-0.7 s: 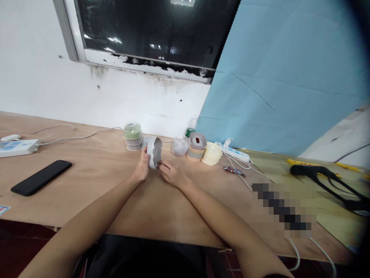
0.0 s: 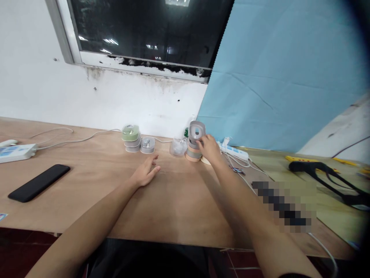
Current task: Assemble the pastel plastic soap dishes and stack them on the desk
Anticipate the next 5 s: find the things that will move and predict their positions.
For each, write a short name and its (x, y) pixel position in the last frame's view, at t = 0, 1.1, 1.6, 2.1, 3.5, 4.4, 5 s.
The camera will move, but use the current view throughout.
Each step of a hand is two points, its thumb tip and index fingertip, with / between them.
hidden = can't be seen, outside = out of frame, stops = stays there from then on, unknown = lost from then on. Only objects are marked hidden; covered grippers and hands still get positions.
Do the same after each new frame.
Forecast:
green soap dish shell: (130, 134) (134, 132) (158, 164) (166, 170) (157, 166) (161, 157) (161, 156)
clear soap dish lid: (130, 130) (134, 129) (160, 160) (167, 164) (178, 145) stops
left hand: (159, 168)/(159, 156) (139, 136)/(128, 127) (157, 173)/(156, 157) (159, 184)/(161, 156) (157, 178)/(158, 162) (156, 157)/(157, 169) (151, 155)/(158, 163)
right hand: (198, 142)/(199, 142) (180, 169)/(178, 169) (178, 170)/(177, 160) (176, 171)/(175, 157) (182, 143)/(181, 141) (170, 162)/(170, 157) (175, 159)/(175, 159)

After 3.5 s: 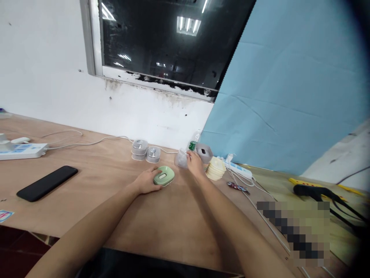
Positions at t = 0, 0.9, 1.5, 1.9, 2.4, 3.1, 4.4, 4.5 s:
green soap dish shell: (164, 176) (169, 167) (168, 167) (163, 167) stops
cream soap dish insert: hidden (168, 173) (169, 173) (207, 157) (224, 161) (218, 164) stops
left hand: (162, 188)/(163, 172) (163, 167)/(163, 179) (159, 165)/(163, 173) (155, 162)/(159, 169) (159, 165)/(158, 176) stops
right hand: (188, 155)/(186, 153) (176, 173)/(176, 168) (181, 170)/(181, 171) (217, 166)/(223, 164) (229, 175)/(238, 172) (220, 170)/(222, 168) (220, 168)/(219, 165) (221, 168)/(225, 164)

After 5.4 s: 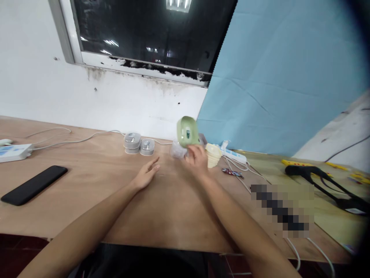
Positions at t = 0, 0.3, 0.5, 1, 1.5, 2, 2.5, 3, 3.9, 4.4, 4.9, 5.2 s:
green soap dish shell: (187, 132) (202, 132) (198, 134) stops
gray soap dish shell: (147, 148) (147, 148) (147, 148) (147, 148) (148, 147) (163, 165) (159, 166) (154, 165) (154, 164) (152, 162) (161, 158) (162, 159)
clear soap dish lid: (147, 144) (147, 144) (147, 144) (147, 144) (148, 143) (163, 161) (159, 162) (154, 155) (177, 135) (178, 145) stops
left hand: (159, 165)/(159, 157) (160, 168)/(161, 163) (159, 168)/(160, 164) (159, 169)/(160, 165) (151, 154)/(150, 146) (166, 172)/(165, 159) (164, 175)/(159, 160) (158, 163)/(151, 151) (161, 170)/(155, 155) (159, 173)/(154, 162) (161, 164)/(159, 154) (163, 168)/(164, 158)
right hand: (190, 151)/(186, 146) (204, 140)/(200, 136) (202, 141)/(198, 138) (200, 143)/(198, 137) (169, 176)/(165, 176) (174, 169)/(174, 164) (168, 179)/(167, 170) (168, 173)/(167, 168) (179, 139)/(178, 139) (180, 139)/(181, 136) (163, 168)/(162, 169) (165, 169)/(164, 169)

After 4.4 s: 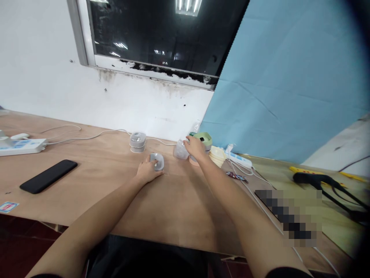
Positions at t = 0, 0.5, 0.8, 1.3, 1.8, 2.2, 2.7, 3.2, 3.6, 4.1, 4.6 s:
gray soap dish shell: (157, 162) (165, 158) (167, 159) (165, 157) (158, 149) (167, 159) (168, 161) stops
cream soap dish insert: hidden hidden hidden hidden (174, 155) (210, 143) (237, 149) (223, 151) (220, 152) (218, 148) (216, 150)
left hand: (163, 173)/(158, 162) (166, 164)/(163, 155) (168, 168)/(169, 158) (167, 168)/(167, 156) (159, 159)/(159, 150) (167, 171)/(168, 161) (168, 174)/(169, 164) stops
right hand: (185, 140)/(186, 138) (167, 168)/(166, 169) (169, 169)/(168, 169) (171, 165)/(170, 169) (178, 167)/(175, 169) (214, 160)/(210, 159) (234, 160)/(231, 159) (220, 158)/(219, 158) (216, 159)/(217, 154) (217, 150)/(218, 146) (215, 154)/(214, 150)

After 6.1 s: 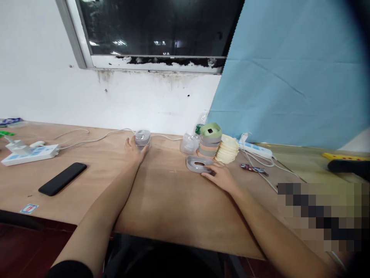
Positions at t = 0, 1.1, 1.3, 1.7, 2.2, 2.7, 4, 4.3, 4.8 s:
gray soap dish shell: (199, 164) (209, 165) stops
gray soap dish shell: (142, 139) (170, 164) (168, 166) (167, 167) (169, 168) (167, 166) (167, 165) (169, 162) (172, 161)
clear soap dish lid: (142, 135) (170, 159) (168, 160) (163, 157) (168, 153) (175, 127) (188, 139) (191, 138) (191, 138)
left hand: (147, 145)/(135, 136) (166, 175)/(167, 158) (165, 173)/(164, 156) (164, 165)/(159, 150) (161, 166)/(164, 148) (165, 163)/(165, 150) (170, 176)/(165, 159) (169, 170)/(165, 156) (170, 173)/(165, 152)
right hand: (203, 172)/(204, 167) (187, 175)/(184, 166) (179, 175)/(178, 162) (180, 172)/(176, 160) (171, 170)/(168, 160) (181, 146)/(178, 147) (188, 134)/(187, 133) (180, 171)/(181, 171) (178, 168)/(179, 168)

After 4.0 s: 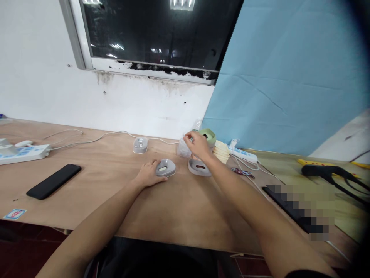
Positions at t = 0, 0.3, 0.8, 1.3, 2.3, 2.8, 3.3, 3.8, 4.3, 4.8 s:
gray soap dish shell: (165, 168) (167, 165) (169, 164) (171, 163) (168, 163) (169, 166) (171, 167) (195, 157) (196, 164) (194, 162)
cream soap dish insert: hidden hidden hidden (180, 170) (229, 177) (218, 172) (232, 173) stops
left hand: (167, 178)/(163, 162) (167, 172)/(162, 159) (168, 176)/(162, 155) (169, 170)/(164, 156) (166, 172)/(163, 160) (166, 171)/(166, 162) (160, 160)/(168, 167) (162, 164)/(161, 160) (155, 160)/(154, 158) (152, 158)/(150, 155)
right hand: (185, 138)/(184, 137) (177, 174)/(177, 174) (175, 171)/(176, 171) (180, 169)/(181, 169) (222, 175)/(222, 176) (221, 180)/(218, 179) (197, 170)/(198, 156) (205, 159)/(205, 154) (207, 159)/(208, 156) (195, 168)/(195, 166)

